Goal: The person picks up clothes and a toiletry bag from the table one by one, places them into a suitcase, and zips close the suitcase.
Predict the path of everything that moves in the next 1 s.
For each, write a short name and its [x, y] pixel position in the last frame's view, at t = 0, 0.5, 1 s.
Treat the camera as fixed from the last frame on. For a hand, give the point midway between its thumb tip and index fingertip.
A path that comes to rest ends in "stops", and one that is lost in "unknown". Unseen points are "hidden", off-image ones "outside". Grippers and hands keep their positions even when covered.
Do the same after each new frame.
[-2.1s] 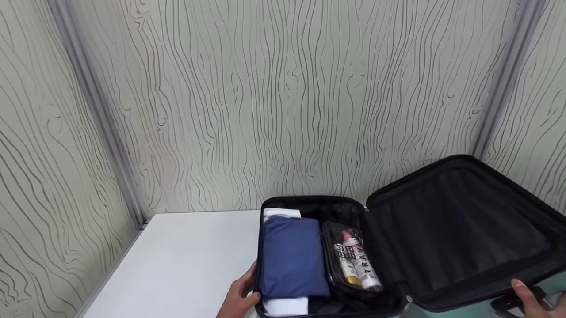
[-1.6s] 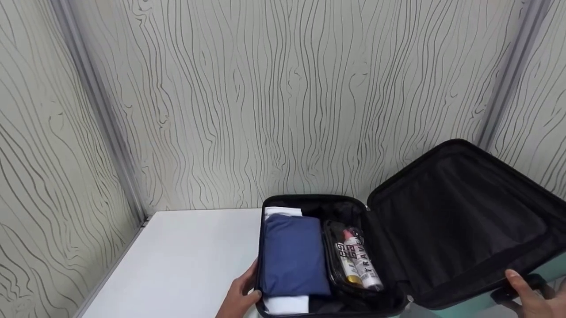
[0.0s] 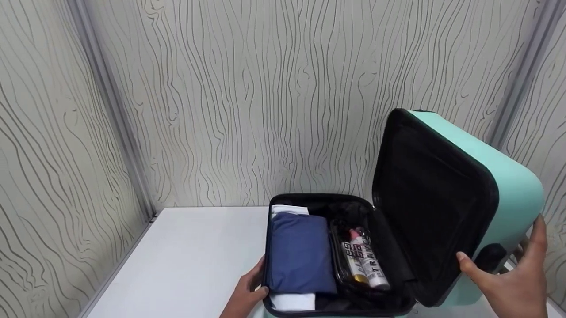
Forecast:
mint green hard-shell suitcase: [391, 237] [378, 233] [363, 233]
right hand: [503, 241] [460, 244] [424, 245]

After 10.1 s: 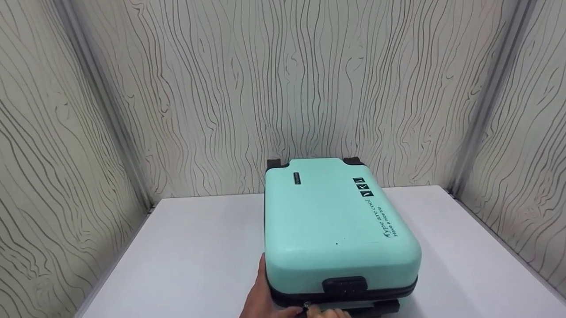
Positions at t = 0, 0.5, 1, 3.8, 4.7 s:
mint green hard-shell suitcase: [335, 234] [335, 235] [335, 235] [334, 238] [317, 235]

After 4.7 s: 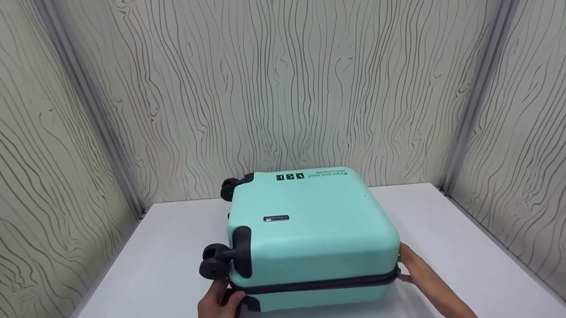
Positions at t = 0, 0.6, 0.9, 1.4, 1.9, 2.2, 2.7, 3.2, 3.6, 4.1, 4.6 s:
mint green hard-shell suitcase: [310, 237] [310, 236] [310, 236] [310, 236] [310, 236] [310, 236] [310, 235] [322, 238] stops
right hand: [400, 247] [402, 287] [394, 289] [395, 293] [399, 296] [399, 299] [394, 304] [342, 316] [339, 314] [320, 317] outside

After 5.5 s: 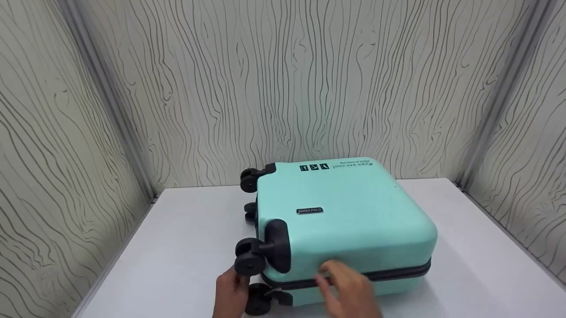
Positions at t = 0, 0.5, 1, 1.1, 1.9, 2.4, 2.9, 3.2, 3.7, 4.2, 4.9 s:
mint green hard-shell suitcase: [341, 228] [338, 227] [350, 222] [349, 221] [340, 222] [318, 215] stops
left hand: [258, 280] [272, 277] [303, 280] [290, 269] [263, 255] [262, 281] [271, 257] [269, 257] [269, 256] [272, 256] [275, 257]
right hand: [323, 283] [391, 243] [432, 213] [431, 223] [407, 246] [391, 228] [392, 244] [394, 253] [391, 255] [389, 266] [395, 270]

